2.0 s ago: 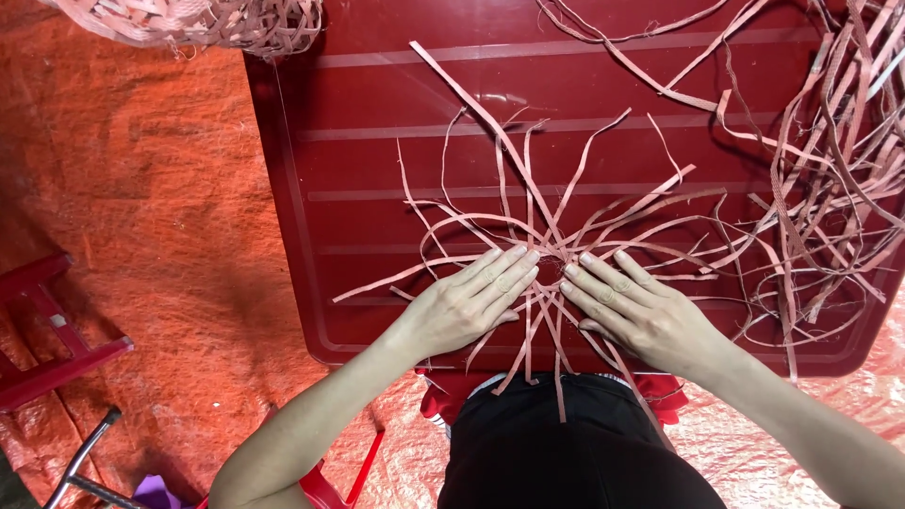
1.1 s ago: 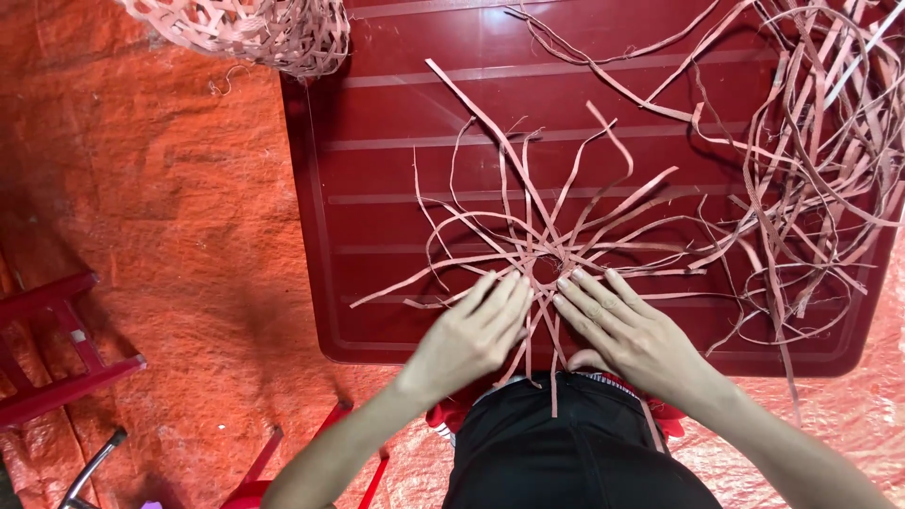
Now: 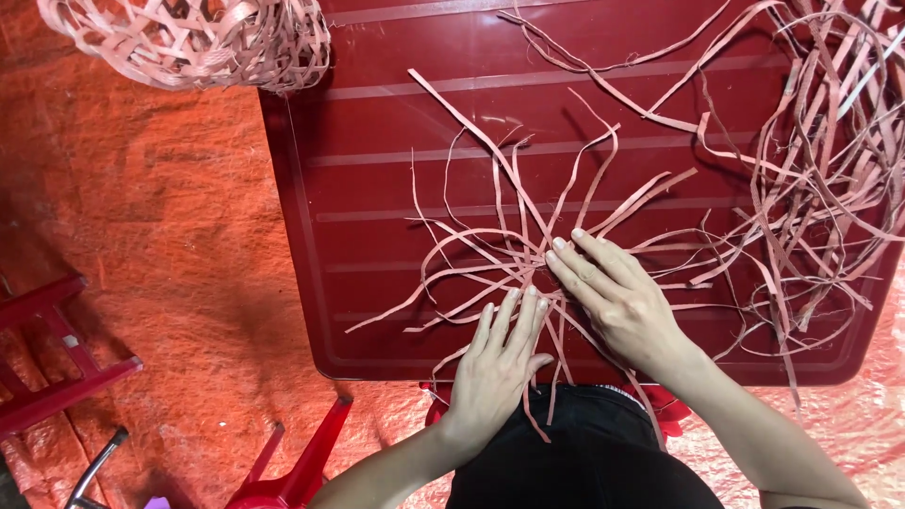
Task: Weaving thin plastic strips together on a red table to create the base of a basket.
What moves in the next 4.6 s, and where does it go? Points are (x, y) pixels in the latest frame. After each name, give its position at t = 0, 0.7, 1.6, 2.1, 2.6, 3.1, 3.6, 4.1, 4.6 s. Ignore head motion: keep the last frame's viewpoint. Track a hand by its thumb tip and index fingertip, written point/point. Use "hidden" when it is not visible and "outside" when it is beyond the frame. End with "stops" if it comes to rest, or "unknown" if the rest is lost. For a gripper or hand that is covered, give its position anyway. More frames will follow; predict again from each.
left hand: (552, 357)/(549, 300) (551, 349)/(549, 296) (546, 308)/(540, 260) (545, 296)/(541, 259) (540, 300)/(551, 273) (533, 296)/(559, 268) (518, 299)/(521, 275) (524, 288)/(509, 265) (526, 285)/(510, 268)
right hand: (577, 279)/(551, 256) (583, 282)/(549, 258) (555, 310)/(572, 266) (559, 296)/(569, 259) (558, 298)/(569, 259) (559, 304)/(562, 267) (578, 301)/(574, 282) (561, 296)/(543, 275) (566, 297)/(540, 273)

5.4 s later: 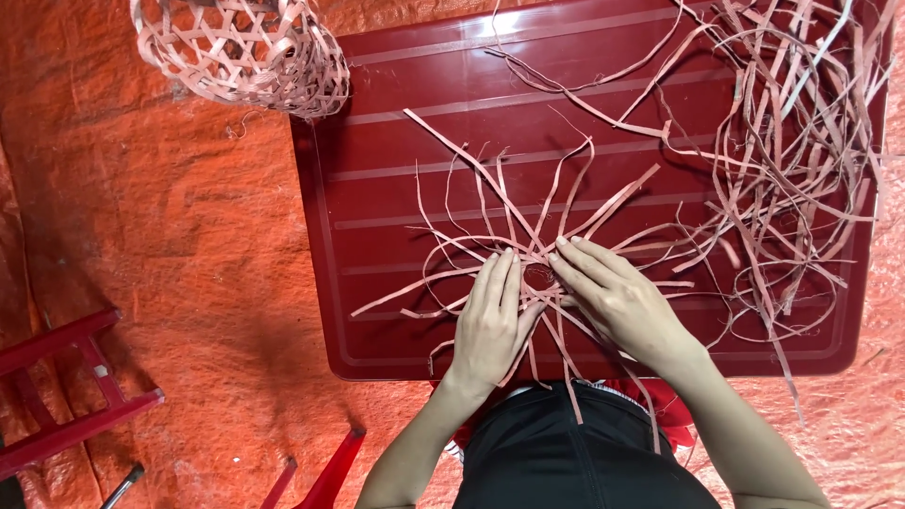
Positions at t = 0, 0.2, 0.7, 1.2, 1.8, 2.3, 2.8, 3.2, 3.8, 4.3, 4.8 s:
left hand: (545, 301)/(518, 259) (544, 298)/(517, 256) (542, 297)/(520, 260) (540, 293)/(522, 260) (528, 300)/(517, 261) (530, 295)/(521, 260) (528, 292)/(521, 262) (527, 289)/(520, 262) (524, 264)/(522, 263) (540, 309)/(508, 276) (541, 308)/(514, 281)

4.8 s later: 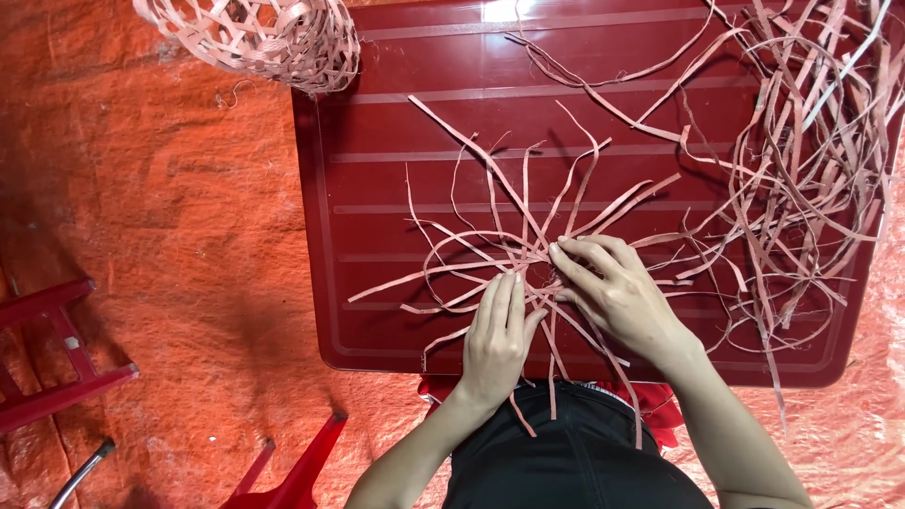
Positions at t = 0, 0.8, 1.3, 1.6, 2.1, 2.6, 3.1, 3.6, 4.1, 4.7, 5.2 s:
star-shaped woven basket base of pink strips: (539, 274) (537, 275) (528, 273) (522, 274) stops
left hand: (546, 308)/(521, 280) (539, 307)/(510, 270) (513, 321)/(522, 297) (481, 306)/(504, 291) (501, 338)/(506, 295) (531, 330)/(507, 289) (531, 332)/(506, 281) (534, 334)/(509, 284) (536, 335)/(506, 283) (507, 295)/(491, 257) (506, 285)/(498, 252)
right hand: (557, 292)/(551, 253) (554, 296)/(540, 256) (559, 292)/(547, 253) (556, 291)/(538, 268) (570, 287)/(535, 267) (563, 291)/(530, 263) (554, 292)/(529, 264) (548, 287)/(533, 273) (544, 289)/(533, 276) (542, 292)/(527, 265) (543, 284)/(525, 266)

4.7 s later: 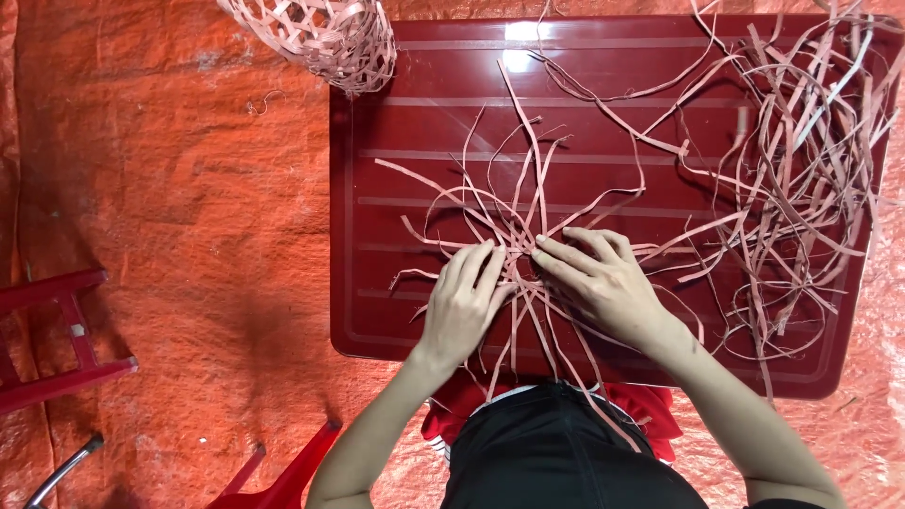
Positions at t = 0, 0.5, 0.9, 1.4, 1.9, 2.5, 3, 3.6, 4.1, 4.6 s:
left hand: (516, 286)/(502, 250) (515, 277)/(509, 245) (516, 278)/(513, 253) (510, 283)/(507, 254) (530, 315)/(518, 280) (540, 296)/(518, 255) (537, 288)/(521, 255) (532, 283)/(520, 255) (533, 298)/(521, 256) (545, 292)/(522, 258)
right hand: (549, 284)/(536, 258) (550, 277)/(535, 259) (549, 275)/(535, 259) (550, 280)/(544, 253) (556, 275)/(553, 254) (554, 287)/(542, 255) (545, 274)/(536, 255) (542, 268)/(536, 251) (567, 273)/(543, 258) (556, 270)/(546, 261)

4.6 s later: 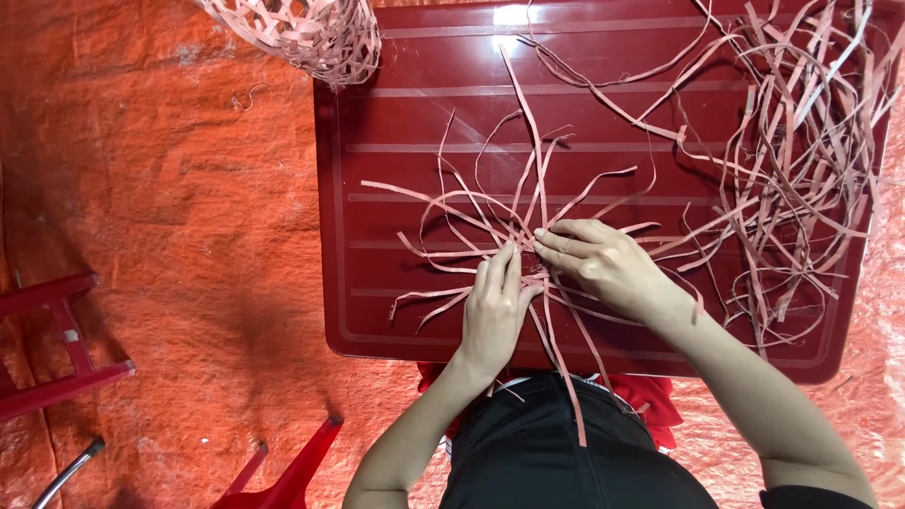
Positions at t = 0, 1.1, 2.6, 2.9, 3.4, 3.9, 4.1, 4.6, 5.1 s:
left hand: (543, 285)/(519, 251) (527, 254)/(532, 240) (491, 251)/(501, 238) (503, 262)/(504, 239) (513, 277)/(493, 255) (475, 268)/(470, 248) (473, 273)/(462, 256) (482, 276)/(464, 278) (515, 284)/(510, 247)
right hand: (555, 263)/(544, 253) (554, 273)/(549, 259) (564, 279)/(540, 247) (566, 282)/(537, 249) (551, 279)/(532, 253) (551, 279)/(532, 251) (552, 279)/(533, 253) (552, 282)/(529, 255) (537, 291)/(535, 256)

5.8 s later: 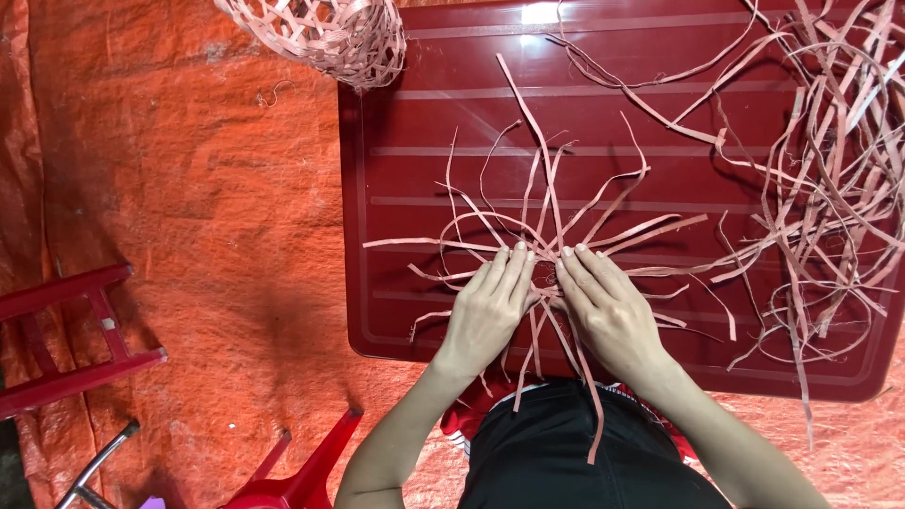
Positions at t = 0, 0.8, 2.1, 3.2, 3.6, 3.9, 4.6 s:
left hand: (541, 293)/(533, 257) (546, 289)/(532, 258) (540, 280)/(530, 256) (559, 298)/(539, 259) (559, 289)/(540, 260) stops
right hand: (555, 297)/(557, 267) (564, 296)/(558, 270) (548, 284)/(552, 265) (573, 292)/(569, 258) stops

